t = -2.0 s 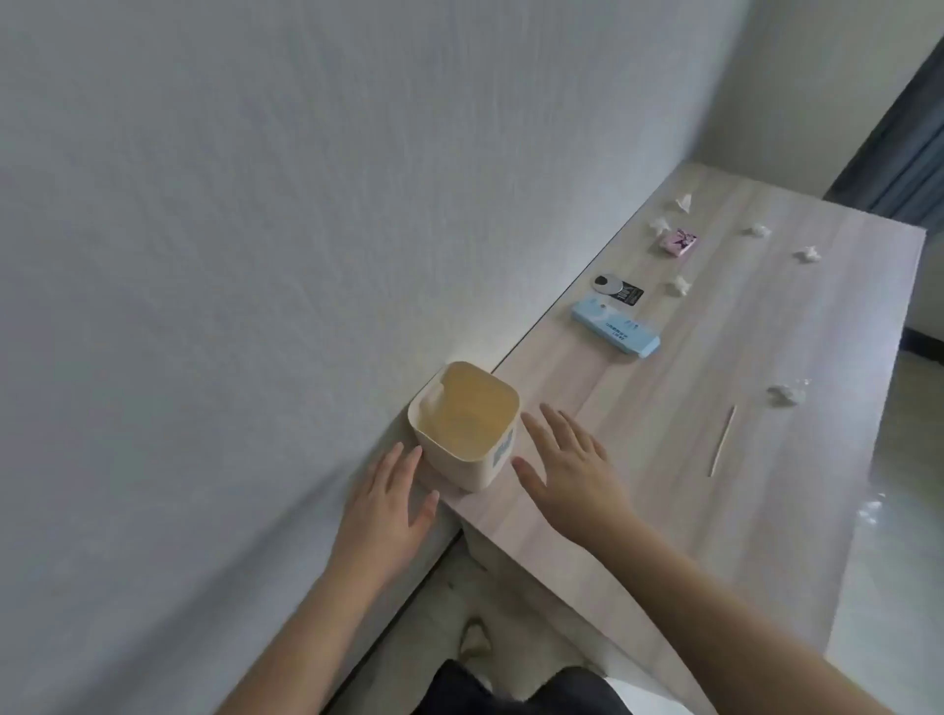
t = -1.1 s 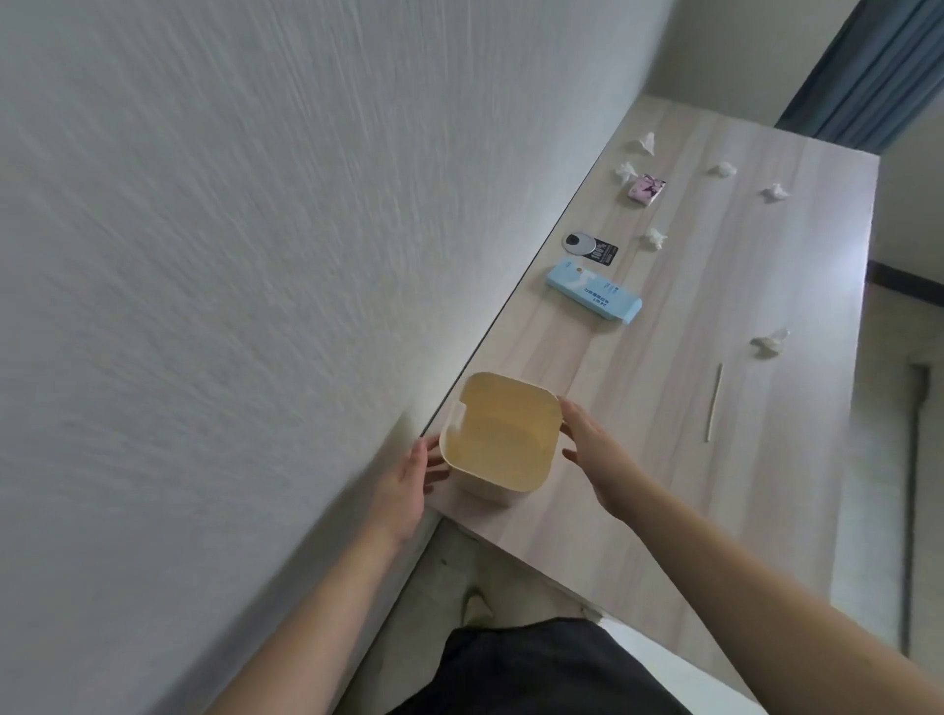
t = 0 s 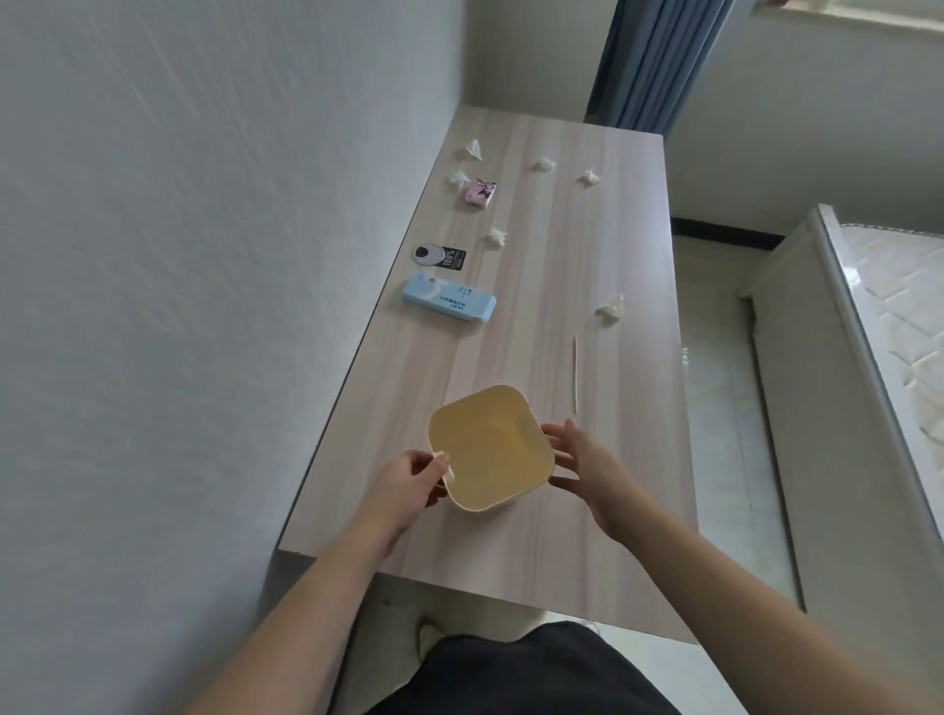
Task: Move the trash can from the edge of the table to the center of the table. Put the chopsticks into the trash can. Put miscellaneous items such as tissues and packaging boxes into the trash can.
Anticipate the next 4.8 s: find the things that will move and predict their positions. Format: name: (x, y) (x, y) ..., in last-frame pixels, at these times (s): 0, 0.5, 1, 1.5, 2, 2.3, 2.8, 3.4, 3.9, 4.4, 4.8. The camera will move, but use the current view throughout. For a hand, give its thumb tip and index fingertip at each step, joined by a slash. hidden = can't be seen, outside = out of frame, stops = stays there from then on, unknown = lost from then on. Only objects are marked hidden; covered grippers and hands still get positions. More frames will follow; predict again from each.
cream plastic trash can: (491, 448) (516, 429) (506, 431) (541, 429) (595, 445) (619, 469) (623, 497) (648, 532) (860, 540) outside outside
wooden chopstick: (575, 374) (575, 374) (566, 372) (590, 371) (645, 421) (618, 477) (615, 511) (633, 550) (818, 558) outside outside
left hand: (444, 454)/(445, 464) (474, 449)/(474, 457) (465, 448)/(459, 455) (501, 446)/(497, 452) (557, 464)/(547, 471) (589, 487)/(577, 493) (583, 515)/(570, 520) (594, 543)/(584, 554) (803, 538)/(788, 547) outside outside
right hand: (566, 421)/(533, 432) (593, 402)/(586, 407) (596, 400)/(590, 401) (623, 409)/(616, 415) (698, 418)/(681, 428) (672, 456)/(645, 455) (676, 477)/(654, 455) (760, 571)/(749, 526) outside outside outside

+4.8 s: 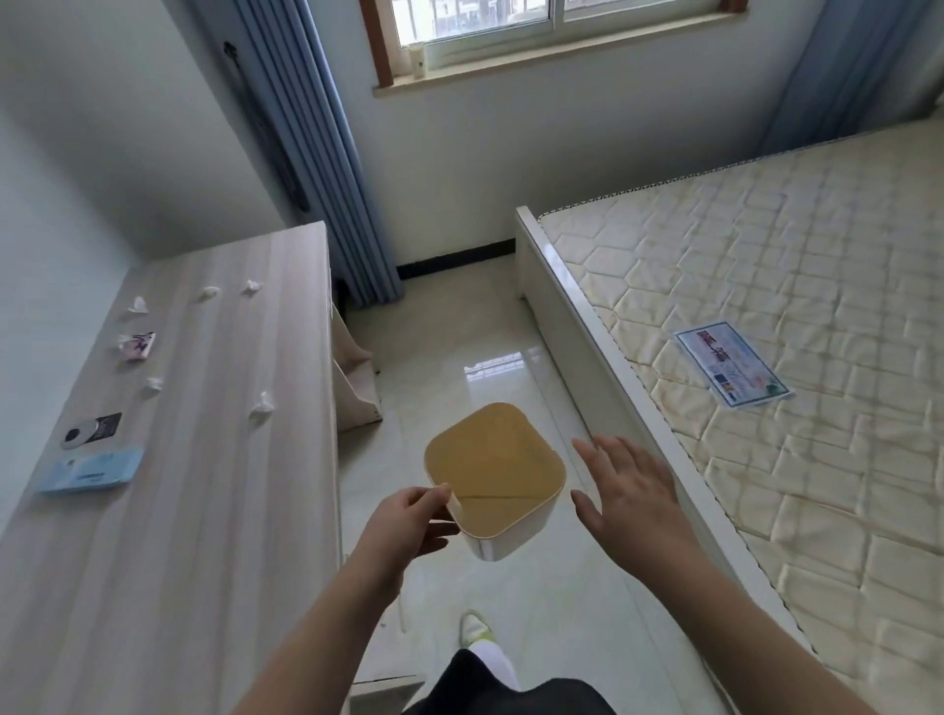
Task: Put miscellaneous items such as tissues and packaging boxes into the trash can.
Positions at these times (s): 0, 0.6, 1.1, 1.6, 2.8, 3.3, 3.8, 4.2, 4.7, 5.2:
cream plastic trash can: (494, 478) (396, 387) (325, 348) (277, 341) (178, 458) (186, 434) (173, 424) (144, 463) (129, 482) (123, 482)
wooden chopstick: (490, 497) (391, 404) (325, 362) (279, 351) (186, 465) (192, 441) (184, 424) (156, 464) (141, 485) (130, 482)
left hand: (444, 488)/(453, 503) (354, 403)/(360, 416) (289, 368)/(299, 379) (248, 366)/(258, 374) (163, 495)/(175, 493) (178, 461)/(188, 466) (166, 450)/(176, 450) (137, 501)/(148, 498) (124, 517)/(134, 517) (124, 516)/(124, 509)
right hand: (577, 488)/(581, 448) (462, 384)/(462, 354) (400, 346)/(399, 326) (330, 318)/(318, 308) (253, 399)/(235, 398) (252, 385)/(250, 399) (150, 377)/(135, 387) (120, 402)/(106, 408) (150, 426)/(155, 435) (113, 461)/(121, 466)

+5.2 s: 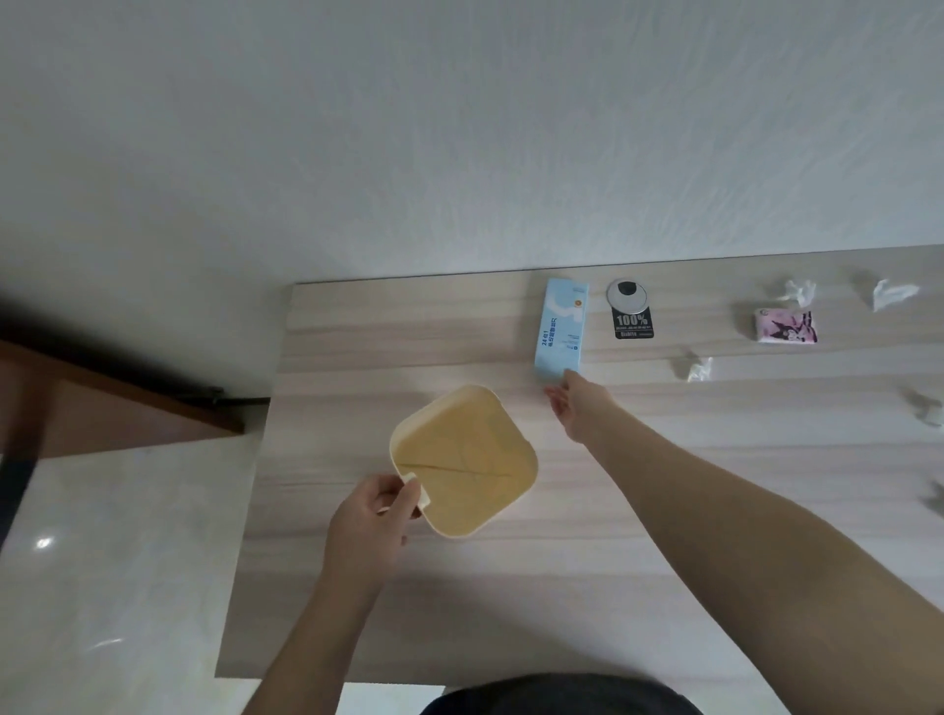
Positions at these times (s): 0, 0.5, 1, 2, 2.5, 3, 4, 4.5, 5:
cream plastic trash can: (463, 460) (478, 461) (476, 445) (484, 520) (463, 498) (465, 494) (491, 556) (565, 567) (688, 600)
wooden chopstick: (460, 470) (465, 469) (475, 462) hidden hidden (440, 499) (454, 539) hidden hidden
light blue packaging box: (562, 330) (580, 330) (548, 366) (477, 540) (461, 518) (465, 536) (484, 571) (544, 556) (652, 574)
left hand: (412, 478)/(412, 485) (423, 477)/(425, 484) (424, 463)/(424, 470) (429, 518)/(427, 526) (415, 507)/(417, 515) (407, 501)/(411, 505) (433, 535)/(436, 546) (499, 548)/(506, 557) (624, 590)/(627, 596)
right hand: (558, 372)/(554, 377) (611, 356)/(594, 352) (640, 388)/(618, 408) (463, 540)/(480, 537) (463, 517)/(470, 505) (469, 573)/(444, 519) (476, 593)/(468, 552) (592, 550)/(588, 534) (721, 595)/(711, 574)

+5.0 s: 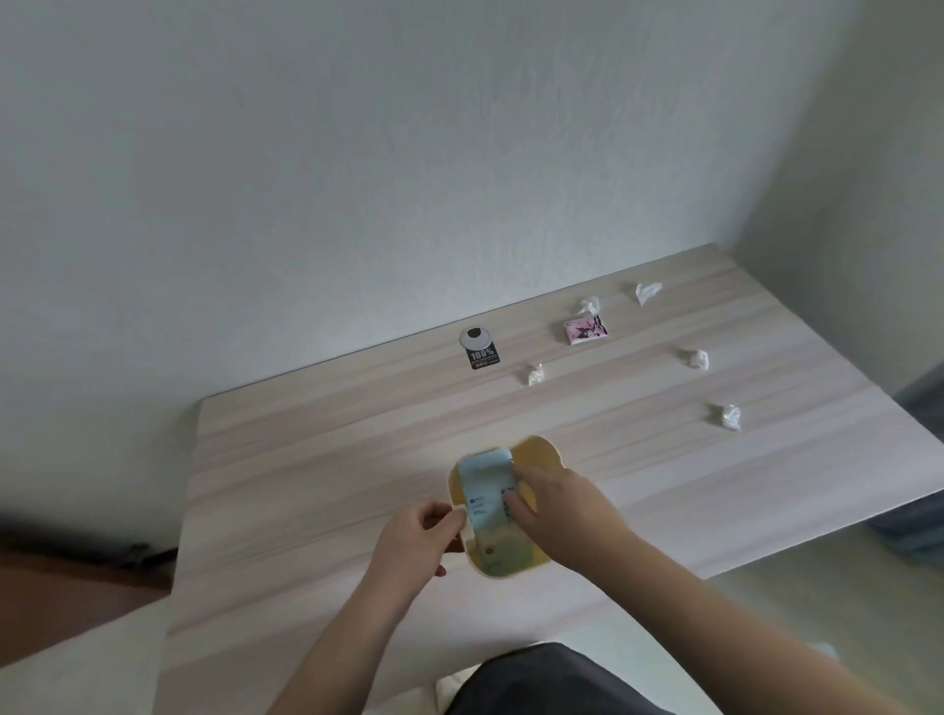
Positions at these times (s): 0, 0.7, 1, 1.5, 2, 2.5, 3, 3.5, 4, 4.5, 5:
cream plastic trash can: (506, 504) (537, 478) (522, 457) (497, 426) (499, 400) (518, 403) (549, 396) (570, 430) (673, 409) (711, 412) (675, 403)
light blue packaging box: (493, 506) (518, 484) (499, 457) (478, 429) (482, 404) (504, 409) (535, 402) (554, 434) (656, 412) (695, 415) (659, 406)
crumpled white tissue: (535, 374) (535, 374) (535, 374) (535, 374) (534, 380) (575, 392) hidden hidden hidden hidden hidden
crumpled white tissue: (730, 417) (730, 417) (730, 417) (730, 417) (730, 417) (730, 417) (730, 417) (730, 417) (730, 417) (730, 417) (725, 387)
left hand: (459, 510)/(466, 518) (481, 489)/(490, 497) (467, 458)/(470, 466) (451, 436)/(456, 441) (457, 422)/(464, 421) (479, 423)/(482, 427) (507, 411)/(509, 417) (526, 445)/(532, 452) (627, 421)/(633, 427) (671, 423)/(673, 429) (636, 418)/(641, 421)
right hand: (510, 482)/(515, 479) (606, 434)/(602, 417) (580, 417)/(577, 400) (560, 378)/(556, 368) (549, 393)/(527, 378) (578, 392)/(574, 389) (603, 379)/(597, 359) (693, 414)/(683, 403) (733, 416)/(725, 401) (748, 421)/(724, 405) (738, 371)/(730, 376)

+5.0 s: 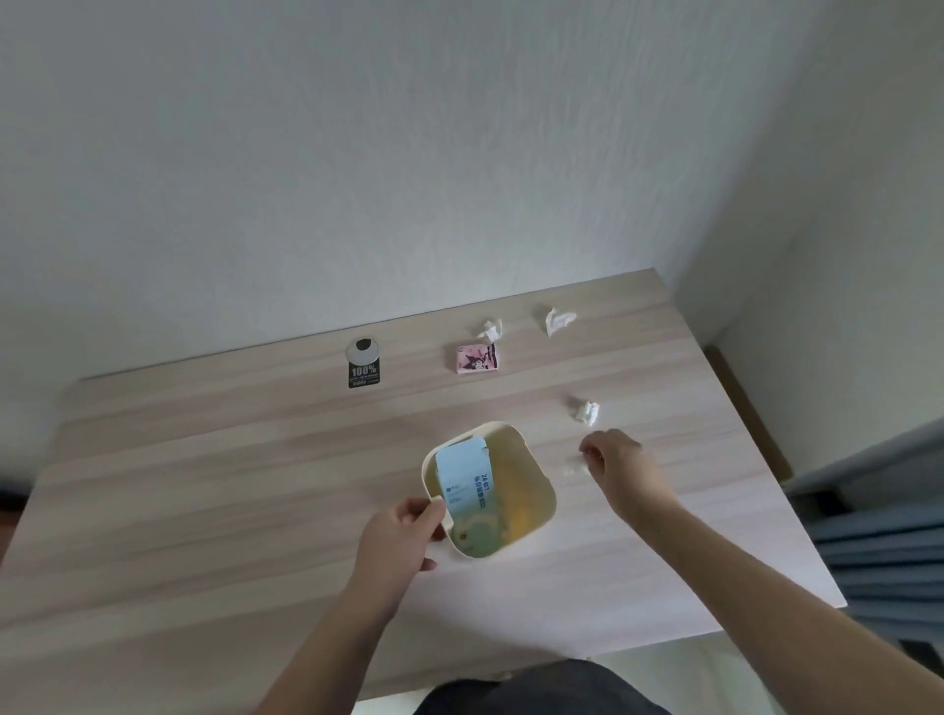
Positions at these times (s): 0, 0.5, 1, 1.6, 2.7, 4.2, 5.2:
cream plastic trash can: (488, 489) (467, 463) (499, 441) (521, 424) (522, 378) (498, 389) (446, 388)
light blue packaging box: (469, 491) (446, 463) (481, 442) (507, 428) (509, 382) (481, 392) (433, 392)
crumpled white tissue: (558, 320) (558, 320) (558, 320) (558, 320) (558, 320) (509, 422) hidden
crumpled white tissue: (490, 330) (490, 330) (490, 330) (490, 330) (490, 330) (490, 330) (512, 352)
left hand: (436, 503)/(443, 506) (417, 471)/(423, 477) (450, 451)/(456, 456) (474, 440)/(480, 444) (477, 394)/(481, 398) (457, 407)/(463, 414) (404, 410)/(412, 418)
right hand: (593, 450)/(585, 454) (525, 452)/(517, 438) (600, 432)/(593, 404) (601, 419)/(596, 424) (563, 296)/(557, 297) (517, 369)/(513, 351) (513, 352)/(509, 350)

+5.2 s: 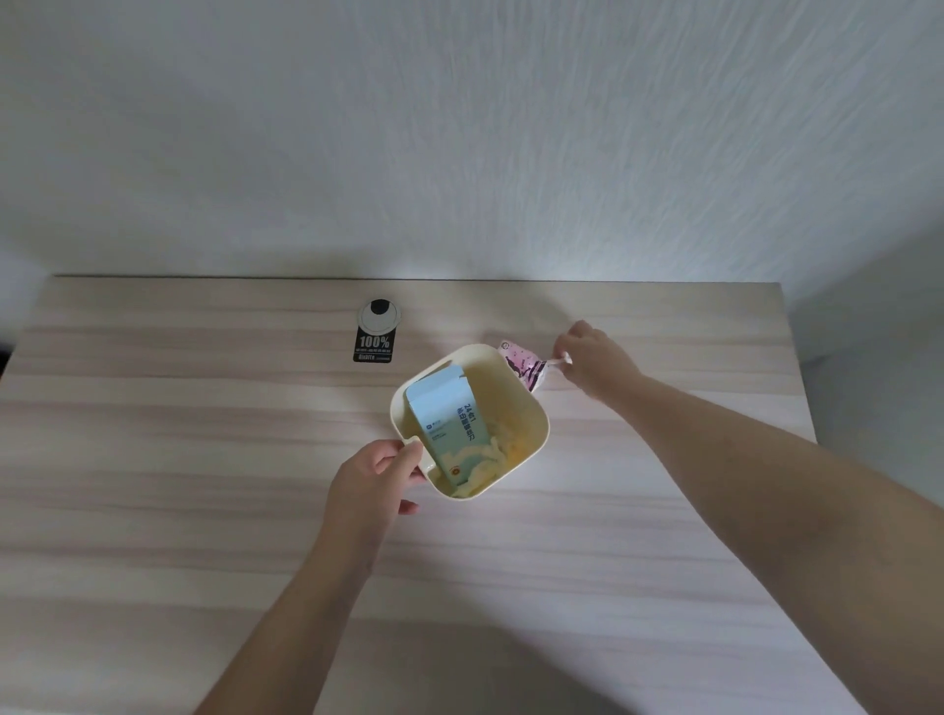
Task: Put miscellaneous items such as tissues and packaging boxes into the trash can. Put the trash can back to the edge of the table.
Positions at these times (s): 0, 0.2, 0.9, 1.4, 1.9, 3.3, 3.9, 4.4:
cream plastic trash can: (469, 420) (467, 425) (463, 445) (426, 459) (416, 476) (460, 600) outside outside
light blue packaging box: (451, 423) (449, 425) (443, 448) (406, 461) (395, 479) (434, 611) outside outside
pink tissue packet: (524, 364) (524, 364) (524, 364) (507, 371) (523, 415) (521, 625) outside outside
crumpled white tissue: (562, 360) (584, 372) (478, 412) hidden hidden hidden hidden hidden
left hand: (409, 444)/(418, 452) (407, 449)/(417, 456) (400, 472)/(409, 479) (365, 496)/(373, 499) (357, 514)/(365, 516) (372, 653)/(392, 664) outside outside
right hand: (564, 362)/(559, 357) (589, 375)/(584, 369) (501, 408)/(495, 389) (511, 391)/(498, 348) (525, 428)/(519, 397) (529, 506)/(494, 500) (306, 669)/(315, 662) outside

